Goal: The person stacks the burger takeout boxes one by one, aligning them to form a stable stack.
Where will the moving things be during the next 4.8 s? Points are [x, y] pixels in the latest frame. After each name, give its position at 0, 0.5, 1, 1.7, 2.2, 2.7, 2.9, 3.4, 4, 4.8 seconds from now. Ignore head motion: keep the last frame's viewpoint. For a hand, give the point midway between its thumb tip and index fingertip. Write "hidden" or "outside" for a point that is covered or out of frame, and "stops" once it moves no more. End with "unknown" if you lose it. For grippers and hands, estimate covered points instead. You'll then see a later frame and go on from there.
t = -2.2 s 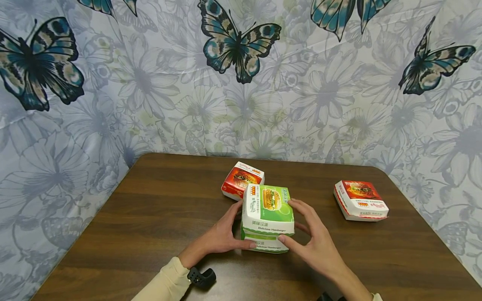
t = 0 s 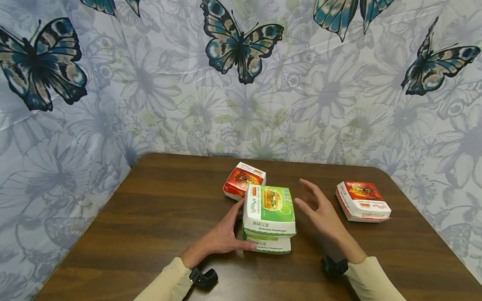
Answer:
left hand: [251, 222] [251, 221] [251, 218] [246, 209] stops
right hand: [299, 191] [290, 180] [283, 178] [273, 178] [270, 179] [264, 181] [264, 182] [268, 184] [258, 176] [260, 179]

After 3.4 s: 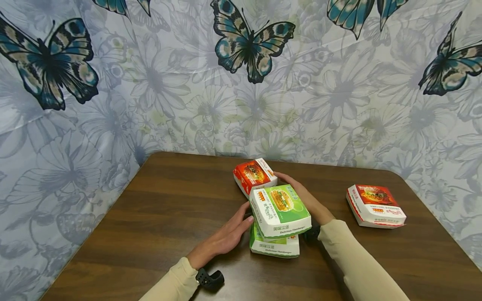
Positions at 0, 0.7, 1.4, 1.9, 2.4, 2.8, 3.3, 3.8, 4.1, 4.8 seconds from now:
red and white burger box: [255, 177] [252, 176] [254, 176] [255, 177] [262, 177] [271, 179] [282, 182] [290, 186] [296, 190] [295, 189]
left hand: [252, 210] [252, 210] [252, 210] [251, 210] [254, 211] [256, 216] stops
right hand: [276, 186] [266, 177] [269, 181] [272, 182] [280, 186] [291, 188] [302, 195] [310, 200] [317, 202] [311, 193]

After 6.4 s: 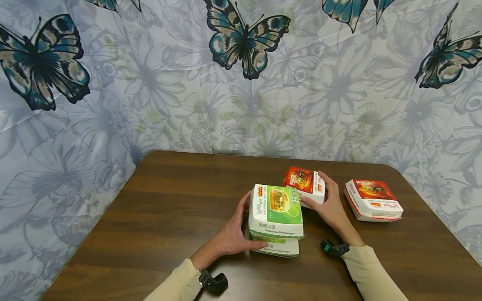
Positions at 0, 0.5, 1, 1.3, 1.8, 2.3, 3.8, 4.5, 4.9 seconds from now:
red and white burger box: [304, 186] [309, 180] [314, 172] [316, 168] [310, 166] [293, 175] [279, 190] stops
left hand: [259, 217] [259, 218] [259, 218] [259, 218] [258, 217] [257, 215] [255, 213] [254, 213] [249, 206]
right hand: [313, 185] [319, 179] [327, 172] [329, 168] [323, 167] [306, 177] [294, 192] stops

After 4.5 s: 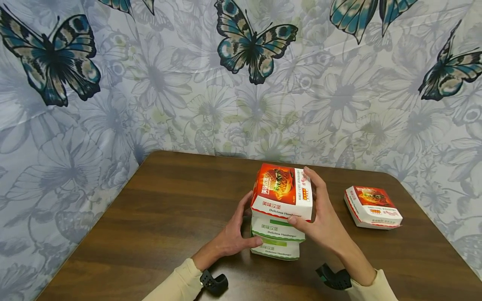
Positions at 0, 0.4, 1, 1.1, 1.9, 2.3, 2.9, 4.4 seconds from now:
left hand: [257, 215] [253, 208] [249, 183] [251, 181] [263, 175] stops
right hand: [298, 194] [300, 194] [318, 180] [320, 178] [359, 165] [379, 169] [392, 186] [378, 207]

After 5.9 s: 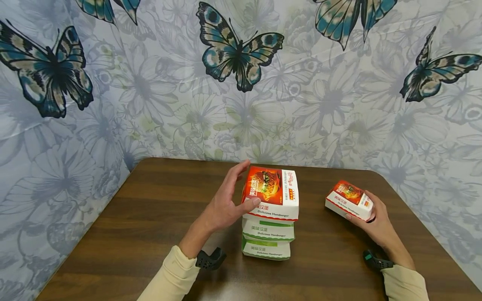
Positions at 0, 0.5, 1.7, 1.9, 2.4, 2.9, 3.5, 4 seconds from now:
red and white burger box: [349, 202] [356, 200] [359, 186] [358, 186] [347, 187] [318, 188] [286, 190] hidden
left hand: [255, 181] [259, 191] [260, 193] stops
right hand: [360, 204] [367, 199] [374, 185] [373, 185] [362, 184] [336, 185] [305, 188] unknown

